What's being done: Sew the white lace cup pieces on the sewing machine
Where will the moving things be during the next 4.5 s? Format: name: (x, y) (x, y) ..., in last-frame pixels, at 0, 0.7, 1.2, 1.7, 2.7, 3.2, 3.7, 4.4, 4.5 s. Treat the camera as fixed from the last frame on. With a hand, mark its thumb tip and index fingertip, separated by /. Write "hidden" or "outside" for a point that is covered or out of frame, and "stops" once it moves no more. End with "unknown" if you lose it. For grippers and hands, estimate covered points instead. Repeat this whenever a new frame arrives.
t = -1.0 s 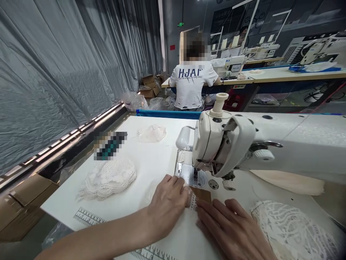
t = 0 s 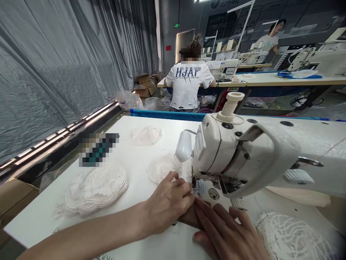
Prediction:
left hand: (188, 193)/(189, 199) (188, 196)/(187, 205) (186, 192)/(186, 199) (153, 185)/(149, 187) unknown
right hand: (202, 228)/(194, 206) (203, 228)/(195, 209) (199, 221)/(194, 201) (185, 223)/(180, 201) unknown

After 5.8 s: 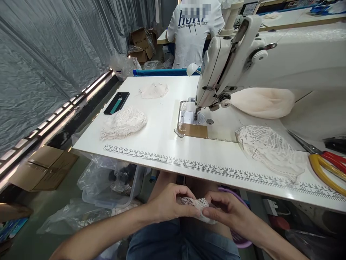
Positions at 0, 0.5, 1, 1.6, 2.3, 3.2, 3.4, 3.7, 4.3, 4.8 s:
white lace cup piece: (199, 209) (199, 199) (198, 205) (179, 171) (180, 132) (180, 114) (180, 113) (182, 109) (183, 108) (182, 115)
left hand: (204, 213)/(198, 207) (199, 201)/(196, 202) (193, 208)/(197, 212) (196, 146)/(188, 147) (196, 125)/(194, 121) (194, 119)/(189, 119) (191, 118)/(192, 120) (195, 122)/(195, 126) (196, 121)/(195, 124) (179, 126)/(179, 133)
right hand: (200, 210)/(207, 215) (212, 201)/(205, 204) (215, 199)/(206, 202) (192, 156)/(208, 170) (211, 128)/(198, 129) (204, 128)/(198, 121) (203, 132)/(197, 124) (206, 133)/(198, 126) (206, 132)/(198, 124) (202, 135)/(198, 126)

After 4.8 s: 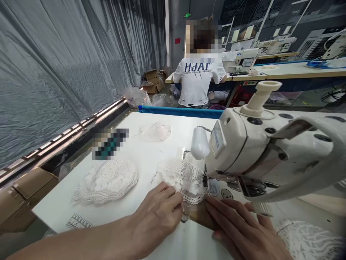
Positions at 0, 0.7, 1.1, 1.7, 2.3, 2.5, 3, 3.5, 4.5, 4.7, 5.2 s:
white lace cup piece: (183, 179) (190, 175) (190, 173) (183, 169) (182, 170) (182, 170) (180, 175) (178, 173) stops
stack of white lace pieces: (311, 241) (311, 241) (311, 241) (311, 241) (311, 241) (311, 241) (311, 241) outside outside (284, 235) (290, 232)
left hand: (177, 203)/(176, 214) (197, 192)/(196, 199) (191, 189)/(193, 196) (199, 200)/(195, 208) (201, 202)/(200, 209) (200, 200)/(213, 198) (211, 205)/(218, 204) (207, 203)/(214, 205) (198, 202)/(204, 206) stops
right hand: (214, 227)/(206, 204) (218, 227)/(208, 206) (217, 227)/(208, 206) (217, 226)/(207, 207) (219, 221)/(208, 202) (219, 224)/(209, 204) (215, 225)/(211, 205) outside outside (280, 222)/(272, 207) (255, 231)/(247, 225)

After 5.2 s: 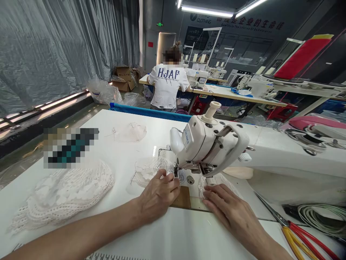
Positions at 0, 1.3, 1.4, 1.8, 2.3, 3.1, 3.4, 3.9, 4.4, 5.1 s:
stack of white lace pieces: (223, 195) (215, 179) stops
left hand: (171, 188)/(176, 192) (175, 187)/(176, 191) (174, 187)/(176, 191) (173, 188)/(179, 187) (175, 188)/(181, 187) (178, 188)/(182, 186) (178, 189)/(183, 184) (177, 187)/(180, 187) (173, 188)/(177, 185) (177, 187)/(177, 190)
right hand: (207, 199)/(202, 197) (195, 188)/(185, 182) (194, 189)/(185, 183) (194, 190)/(184, 183) (193, 188)/(183, 182) (192, 186)/(184, 183) (195, 186)/(187, 182) (188, 193)/(180, 188) (187, 194)/(178, 185) (194, 189)/(185, 186)

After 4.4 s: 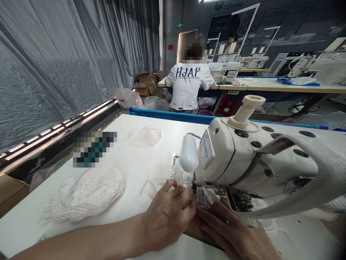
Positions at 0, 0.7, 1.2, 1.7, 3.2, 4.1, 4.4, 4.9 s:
white lace cup piece: (170, 177) (170, 179) (170, 178) (171, 179) (171, 179) (168, 171) (155, 186) (224, 244)
stack of white lace pieces: (254, 218) (254, 218) (254, 218) (254, 218) (254, 218) (264, 214) (285, 231) (285, 231)
left hand: (188, 210)/(194, 207) (192, 209)/(193, 214) (188, 210)/(196, 211) (191, 209)/(197, 212) (195, 211)/(196, 213) (189, 204)/(193, 191) (173, 196)/(184, 199) (179, 223)/(186, 204)
right hand: (208, 222)/(195, 206) (218, 218)/(205, 210) (215, 213)/(206, 207) (217, 217)/(206, 207) (212, 219)/(199, 205) (233, 210)/(234, 211) (215, 224)/(211, 208) (230, 208)/(227, 211)

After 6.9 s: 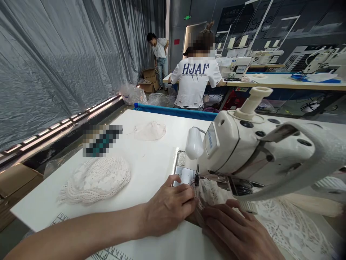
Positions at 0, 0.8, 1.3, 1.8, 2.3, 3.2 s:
white lace cup piece: (212, 199) (210, 188) (209, 188) (212, 194) hidden hidden
stack of white lace pieces: (284, 227) (284, 227) (284, 227) (284, 227) (270, 246) hidden
left hand: (188, 201)/(199, 200) (184, 200)/(200, 193) (181, 197)/(196, 190) (181, 205)/(196, 194) unknown
right hand: (214, 223)/(202, 220) (203, 227)/(201, 194) (211, 216)/(205, 192) (225, 215)/(213, 212) outside unknown

